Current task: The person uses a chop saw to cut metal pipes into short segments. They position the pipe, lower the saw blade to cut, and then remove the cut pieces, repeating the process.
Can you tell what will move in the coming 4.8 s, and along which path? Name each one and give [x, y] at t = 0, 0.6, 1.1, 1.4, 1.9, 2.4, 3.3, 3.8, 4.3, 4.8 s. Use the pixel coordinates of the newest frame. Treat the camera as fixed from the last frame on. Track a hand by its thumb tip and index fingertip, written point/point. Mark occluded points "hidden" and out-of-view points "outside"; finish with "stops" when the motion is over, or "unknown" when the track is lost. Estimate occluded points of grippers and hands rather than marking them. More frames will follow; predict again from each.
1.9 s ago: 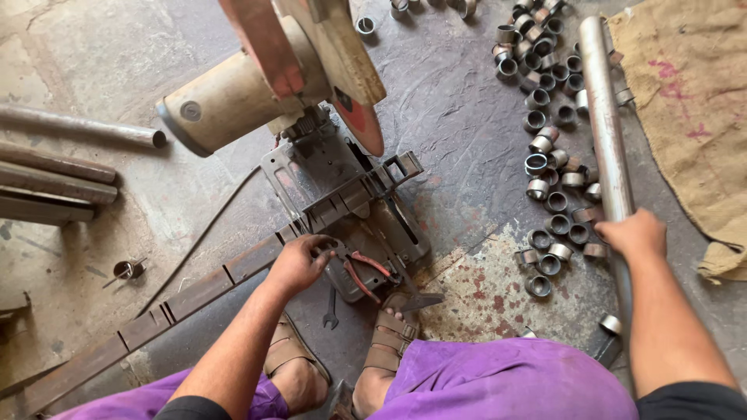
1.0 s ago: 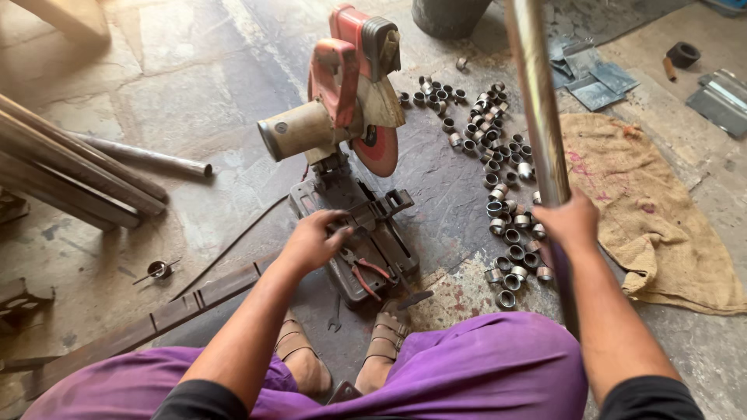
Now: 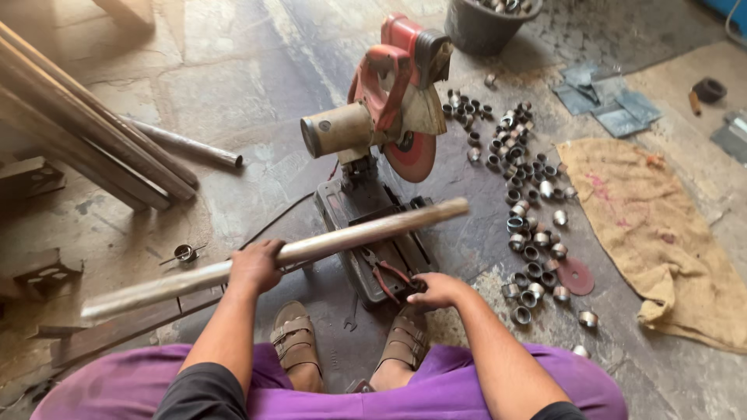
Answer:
long steel pipe: [280, 257] [257, 278] [259, 274] [260, 272] [261, 270] [261, 270] [246, 263] stops
left hand: [276, 267]/[284, 244] [278, 287]/[275, 260] [290, 267]/[284, 235] [322, 251]/[312, 222] [345, 238]/[325, 202] [292, 216]/[277, 186] [273, 268]/[266, 258] [274, 270]/[269, 253] [268, 275]/[265, 254] [266, 278]/[263, 258]
right hand: [409, 298]/[413, 273] [403, 295]/[407, 273] [420, 312]/[429, 306] [448, 358]/[463, 348] [420, 349]/[432, 319] [380, 349]/[378, 332] [391, 317]/[390, 301] [396, 17]/[407, 16] [366, 57]/[383, 45] [360, 63]/[359, 63]

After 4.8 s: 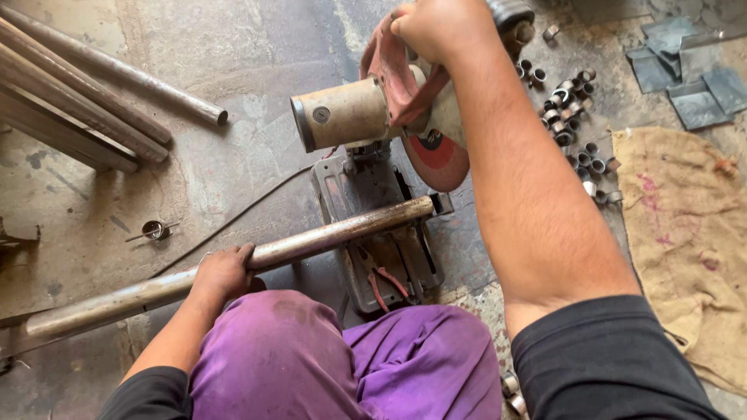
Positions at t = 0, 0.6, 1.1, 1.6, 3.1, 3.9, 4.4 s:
long steel pipe: [233, 266] [233, 260] [247, 251] [239, 256] stops
red chop saw: [400, 100] [401, 112] [413, 110] [421, 106] [427, 139] stops
left hand: [253, 273]/[252, 248] [266, 255]/[270, 240] [303, 220]/[293, 206] [311, 240]/[312, 226] [321, 238]/[313, 220] stops
right hand: [398, 25]/[397, 21] [405, 77]/[409, 30] [416, 81]/[430, 30] [430, 87]/[422, 47] [433, 145]/[440, 132] [433, 146]/[437, 125] [436, 151]/[440, 120]

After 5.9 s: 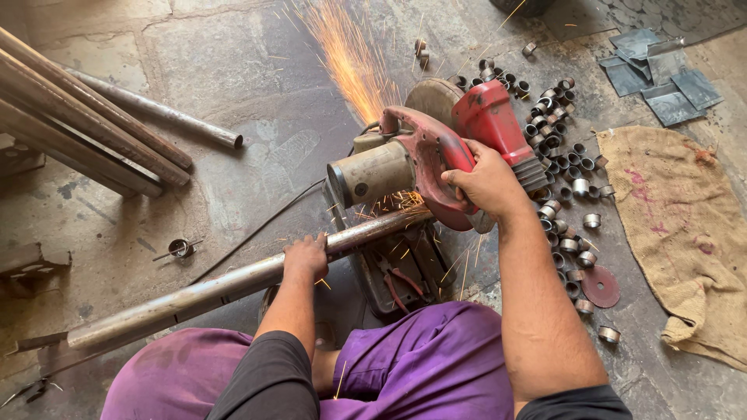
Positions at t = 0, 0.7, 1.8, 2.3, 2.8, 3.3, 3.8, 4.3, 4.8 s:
red chop saw: [428, 163] [430, 167] [432, 175] [434, 176] [434, 180] [438, 181] stops
right hand: [444, 178]/[446, 144] [447, 187]/[450, 152] [452, 203]/[457, 166] [454, 209]/[459, 172] [456, 215]/[461, 180] [460, 218]/[464, 186] [462, 220]/[468, 185] stops

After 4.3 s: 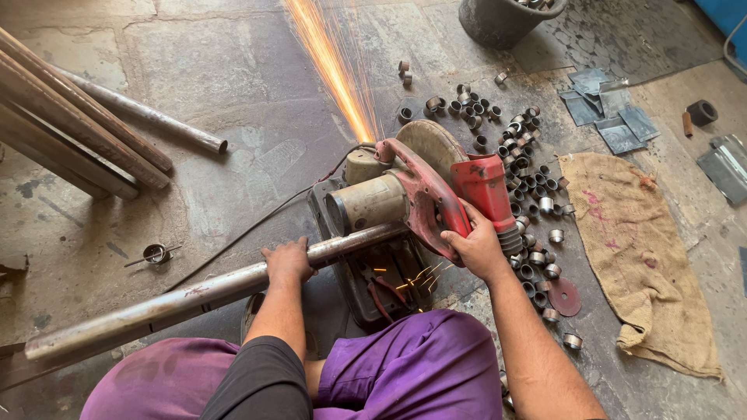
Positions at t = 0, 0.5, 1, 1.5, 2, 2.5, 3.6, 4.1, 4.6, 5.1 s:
red chop saw: [421, 196] [423, 196] [419, 186] [418, 147] [418, 141] stops
red-handled pliers: [379, 289] [379, 289] [379, 289] [379, 289] [371, 288] [375, 295] [450, 268] [400, 263] [348, 230] [335, 226]
left hand: [316, 274]/[304, 244] [315, 274]/[305, 243] [307, 271]/[301, 240] [292, 272]/[296, 249] [299, 276]/[293, 257] [300, 280]/[293, 258] stops
right hand: [443, 235]/[449, 200] [446, 236]/[449, 204] [446, 214]/[439, 188] [432, 111]/[442, 91] [369, 298]/[372, 278] [385, 298]/[387, 291] [457, 263]/[460, 257] [423, 264]/[416, 259] [364, 223]/[361, 225] [349, 225]/[350, 225]

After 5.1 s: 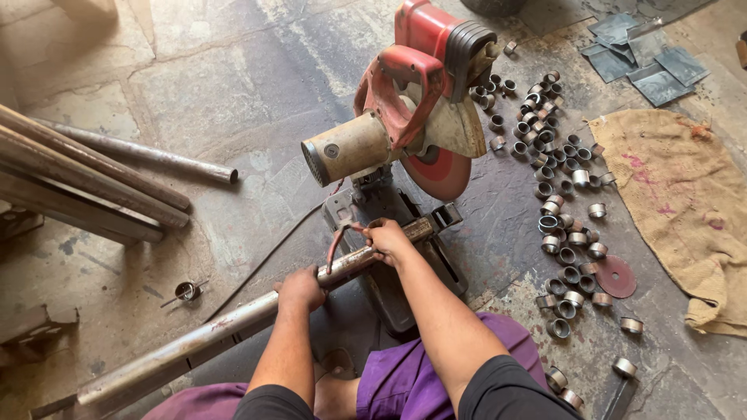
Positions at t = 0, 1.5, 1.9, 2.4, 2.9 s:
long steel pipe: [257, 313] [272, 298] stops
red-handled pliers: [349, 233] [398, 290] [406, 298] stops
right hand: [364, 231]/[365, 230] [389, 316]/[393, 303] [423, 315]/[429, 293] [429, 376]/[433, 350] [390, 53]/outside

